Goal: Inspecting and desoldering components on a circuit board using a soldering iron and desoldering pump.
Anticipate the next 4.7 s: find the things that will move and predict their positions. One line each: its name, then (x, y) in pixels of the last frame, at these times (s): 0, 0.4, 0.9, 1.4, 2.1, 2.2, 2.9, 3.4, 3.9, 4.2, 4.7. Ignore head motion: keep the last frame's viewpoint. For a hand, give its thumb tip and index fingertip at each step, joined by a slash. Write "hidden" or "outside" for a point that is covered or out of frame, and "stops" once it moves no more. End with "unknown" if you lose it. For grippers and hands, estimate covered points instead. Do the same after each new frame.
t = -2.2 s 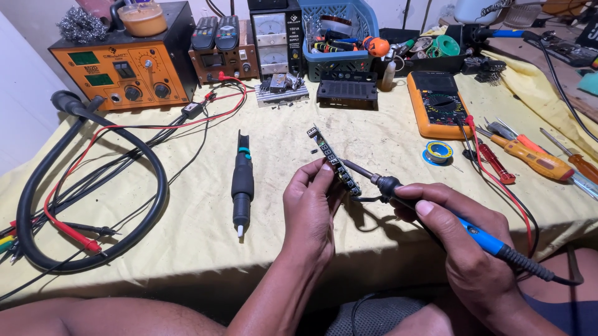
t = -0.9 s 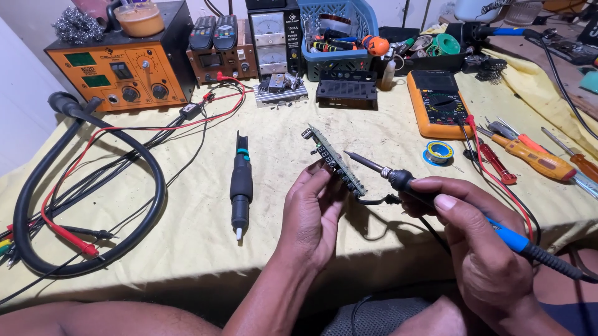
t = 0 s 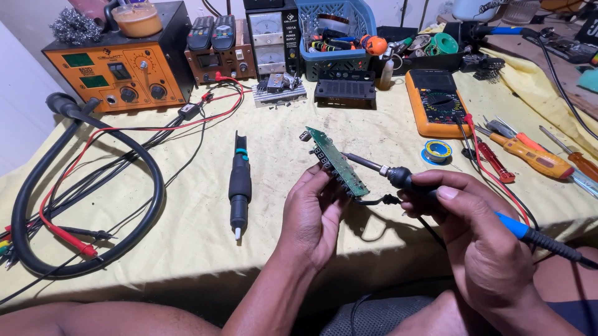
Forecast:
blue-handled soldering iron: (458, 203) (456, 208) (456, 208) (457, 208) (457, 209) (458, 209) (414, 179) (414, 177) (453, 182) stops
left hand: (332, 173)/(332, 163) (332, 172)/(333, 164) (330, 172)/(327, 167) (330, 172)/(328, 162) (331, 173)/(327, 162) (330, 174)/(328, 162) (335, 172)/(334, 165) (326, 153)/(347, 145) (314, 152)/(329, 142) (312, 153)/(325, 144) (311, 153)/(324, 146)
right hand: (448, 195)/(418, 178) (441, 199)/(412, 184) (440, 201)/(413, 185) (440, 201)/(413, 185) (443, 201)/(414, 186) (443, 201)/(414, 186) (365, 194)/(382, 148) (364, 191)/(383, 144) (437, 169)/(410, 148) (449, 171)/(422, 159) (452, 174)/(423, 165)

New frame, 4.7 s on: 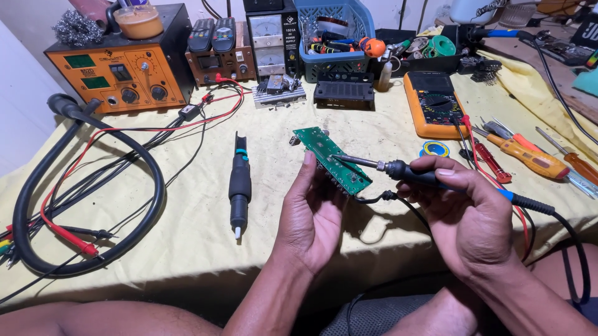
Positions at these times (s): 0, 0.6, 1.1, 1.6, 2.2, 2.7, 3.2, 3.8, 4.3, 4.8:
green circuit board: (332, 161) (332, 161) (333, 161) (334, 161) (340, 157) (339, 164) (336, 162) (335, 161) (338, 164) (365, 150)
blue-handled soldering iron: (448, 183) (447, 184) (446, 186) (443, 173) (405, 170) (427, 176) (457, 191) (455, 198) (410, 176) (418, 162)
left hand: (309, 155)/(323, 148) (311, 156)/(324, 146) (312, 156)/(324, 147) (314, 155)/(328, 146) (328, 164)/(331, 162) (330, 169)/(330, 166) (329, 169)/(329, 165) (329, 168)/(329, 162) (334, 167)/(338, 161) (321, 155)/(329, 156)
right hand: (447, 176)/(420, 167) (444, 179)/(420, 169) (445, 179)/(419, 169) (434, 157)/(412, 145) (358, 189)/(376, 150) (402, 164)/(387, 150) (440, 184)/(415, 169) (433, 189)/(410, 175) (366, 190)/(378, 146) (371, 176)/(391, 131)

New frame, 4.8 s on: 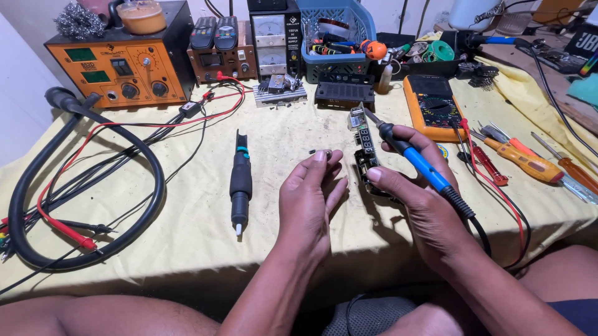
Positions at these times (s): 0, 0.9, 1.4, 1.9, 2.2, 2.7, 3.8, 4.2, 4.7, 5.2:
green circuit board: (365, 149) (365, 152) (361, 151) (368, 150) (368, 150) (363, 153) (345, 165) (349, 163) (349, 162) (370, 156)
blue-handled soldering iron: (417, 161) (416, 164) (415, 162) (420, 161) (420, 162) (419, 164) (440, 169) (445, 171) (449, 174) (459, 170)
small dark green capacitor: (328, 152) (316, 136) (317, 144) (316, 165) hidden hidden hidden hidden hidden (305, 176)
left hand: (321, 153)/(329, 155) (308, 134)/(323, 137) (308, 141)/(321, 146) (313, 166)/(315, 163) (303, 174)/(305, 176) (337, 156)/(339, 160) (340, 171)/(336, 185) (347, 165)/(345, 171) (359, 163)/(347, 176) (376, 164)/(363, 158)
right hand: (371, 174)/(391, 131) (369, 177)/(389, 134) (367, 180)/(390, 133) (371, 178)/(394, 130) (371, 179)/(395, 131) (368, 182)/(393, 134) (422, 159)/(412, 136) (431, 162)/(422, 139) (435, 163)/(426, 141) (450, 159)/(439, 137)

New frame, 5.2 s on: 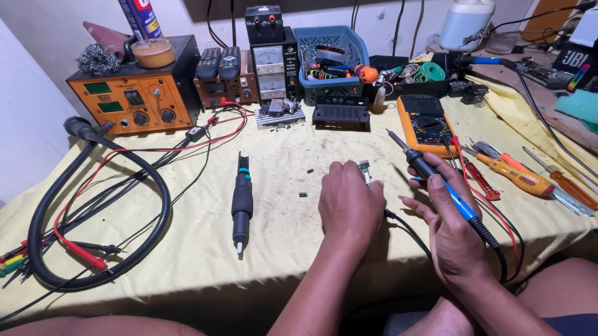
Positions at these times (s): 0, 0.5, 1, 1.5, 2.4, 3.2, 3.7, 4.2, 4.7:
green circuit board: (364, 175) (355, 197) (363, 185) (344, 191) (337, 197) stops
blue-handled soldering iron: (445, 188) (448, 189) (453, 189) (451, 191) (440, 201) (433, 205) (435, 204) (429, 204) (430, 205)
black and teal desoldering pump: (242, 202) (242, 202) (242, 202) (242, 202) (245, 188) (280, 145) (287, 145) stops
left hand: (369, 183)/(358, 177) (340, 191)/(339, 188) (369, 206)/(341, 175) (327, 192)/(332, 196) (251, 195)/(236, 183) (274, 115)/(280, 124) (270, 121)/(278, 131) (281, 127)/(285, 133) (283, 126)/(285, 132)
right hand: (435, 178)/(426, 157) (439, 178)/(428, 158) (447, 177)/(436, 156) (441, 177)/(426, 161) (413, 192)/(406, 183) (406, 197)/(397, 187) (407, 197)/(403, 190) (400, 198)/(398, 193) (399, 199)/(397, 194)

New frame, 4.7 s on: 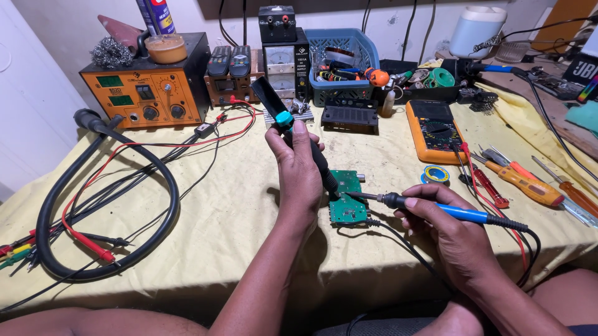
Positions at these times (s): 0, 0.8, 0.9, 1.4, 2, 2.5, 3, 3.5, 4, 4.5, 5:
black and teal desoldering pump: (304, 144) (309, 135) (311, 137) (326, 127) (289, 137) (293, 149) (290, 133) (293, 138) stops
left hand: (296, 124)/(296, 130) (306, 115)/(305, 120) (308, 116)/(307, 120) (334, 114)/(327, 110) (252, 79)/(295, 112) (279, 109)/(295, 109) (300, 120)/(285, 106) (296, 117)/(284, 121) (301, 117)/(293, 114) (304, 122)/(293, 117) (305, 121)/(293, 116)
right hand: (408, 201)/(406, 196) (408, 201)/(407, 196) (408, 201)/(406, 196) (408, 201)/(406, 197) (420, 197)/(416, 190) (414, 201)/(409, 195) (408, 201)/(407, 198) stops

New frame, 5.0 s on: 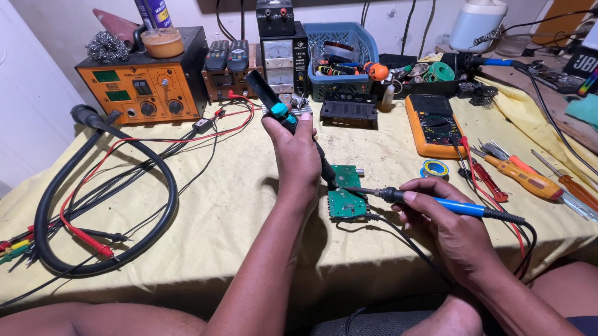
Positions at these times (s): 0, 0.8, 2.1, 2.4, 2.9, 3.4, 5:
blue-handled soldering iron: (436, 203) (436, 202) (435, 203) (436, 202) (450, 195) (451, 196) hidden
black and teal desoldering pump: (296, 133) (302, 130) (308, 130) (322, 120) (263, 134) (277, 146) (267, 145)
left hand: (303, 115)/(292, 110) (305, 109)/(300, 106) (308, 106)/(306, 97) (331, 106)/(332, 98) (196, 78)/(260, 112) (256, 109)/(272, 108) (244, 109)/(267, 113)
right hand: (407, 195)/(405, 192) (406, 196)/(404, 192) (406, 196)/(405, 191) (406, 196)/(405, 192) (429, 187)/(426, 180) (429, 188)/(424, 180) unknown

